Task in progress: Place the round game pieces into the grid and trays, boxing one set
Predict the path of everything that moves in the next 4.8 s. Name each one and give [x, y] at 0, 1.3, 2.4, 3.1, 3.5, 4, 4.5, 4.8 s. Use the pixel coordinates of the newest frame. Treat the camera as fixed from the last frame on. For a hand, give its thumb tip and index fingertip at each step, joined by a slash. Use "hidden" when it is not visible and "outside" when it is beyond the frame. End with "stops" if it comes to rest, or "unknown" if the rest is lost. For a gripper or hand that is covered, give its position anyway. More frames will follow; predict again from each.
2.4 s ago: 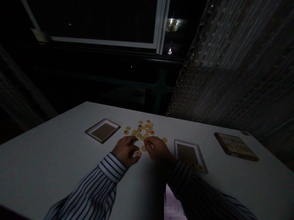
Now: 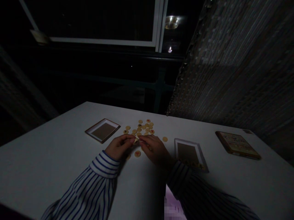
round wooden piece with black character: [136, 139] [139, 146] [141, 161] stops
round wooden piece with red character: [138, 153] [138, 153] [136, 149] stops
round wooden piece with red character: [143, 148] [143, 148] [143, 148] [144, 147] [141, 139] [140, 143] [140, 145] [140, 148]
left hand: [135, 139]/[136, 139] [137, 145]/[136, 142] [136, 149]/[135, 140] [135, 145]/[134, 137] [138, 147]/[137, 137] [142, 147]/[140, 140] [141, 147]/[140, 142] [140, 151]/[140, 146]
right hand: [141, 144]/[138, 138] [140, 151]/[139, 145] [145, 150]/[143, 147] [144, 149]/[142, 146] [143, 141]/[142, 141] [143, 140]/[142, 141] [150, 134]/[148, 136] [155, 131]/[153, 132]

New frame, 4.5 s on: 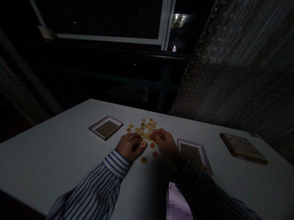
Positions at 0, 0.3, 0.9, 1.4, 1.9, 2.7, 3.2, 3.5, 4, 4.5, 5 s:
round wooden piece with red character: hidden hidden hidden hidden hidden [163, 129] [163, 132] [162, 133] [162, 132] [163, 139] [162, 141]
left hand: [144, 146]/[143, 141] [143, 150]/[143, 145] [145, 150]/[144, 143] [145, 130]/[147, 128] [145, 135]/[147, 133] [146, 136]/[148, 134] [143, 134]/[145, 132] [141, 131]/[142, 129] [133, 126]/[133, 123] [131, 125]/[130, 123] [131, 136]/[131, 134]
right hand: [153, 134]/[151, 135] [158, 130]/[156, 131] [165, 125]/[162, 126] [167, 138]/[167, 137] [168, 139]/[168, 140] [165, 130]/[161, 127] [162, 135]/[161, 129] [163, 135]/[162, 131] [164, 136]/[161, 129] [164, 140]/[161, 138] [163, 142]/[162, 141]

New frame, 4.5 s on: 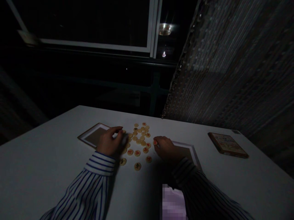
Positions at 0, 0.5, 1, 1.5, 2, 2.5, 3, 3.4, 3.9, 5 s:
round wooden piece with red character: [155, 142] [155, 145] hidden hidden hidden hidden hidden hidden [145, 150] [145, 150]
round wooden piece with dark character: [124, 150] [124, 150] [124, 150] [123, 147] [120, 137] [119, 140] [120, 142] [121, 147] stops
round wooden game piece: hidden hidden hidden hidden hidden hidden hidden [144, 143] [142, 136] [138, 140]
left hand: [123, 132]/[122, 129] [123, 142]/[124, 140] [124, 153]/[126, 146] [124, 150]/[125, 145] [120, 138]/[120, 137] [119, 138]/[120, 136] [122, 145]/[122, 140] [123, 149]/[122, 146] [122, 152]/[122, 147] [123, 149]/[123, 145]
right hand: [156, 143]/[154, 142] [156, 146]/[155, 144] [145, 141]/[143, 136] [138, 143]/[135, 139] [139, 143]/[136, 139] [139, 143]/[136, 139] [144, 140]/[142, 136] [143, 144]/[144, 142] [142, 138]/[141, 138] [140, 140]/[140, 139]

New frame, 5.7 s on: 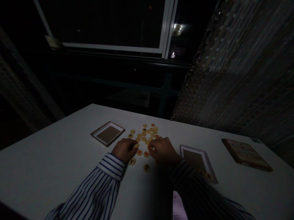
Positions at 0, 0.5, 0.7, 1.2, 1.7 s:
round wooden game piece: [136, 145] [136, 145] [138, 139] [141, 139] [142, 141]
left hand: [137, 148]/[138, 143] [137, 146]/[138, 142] [138, 142]/[137, 139] [140, 141]/[140, 139] [142, 142]/[141, 141]
right hand: [151, 149]/[150, 149] [150, 147]/[151, 147] [150, 145]/[150, 144] [145, 144]/[142, 139] [144, 143]/[142, 141]

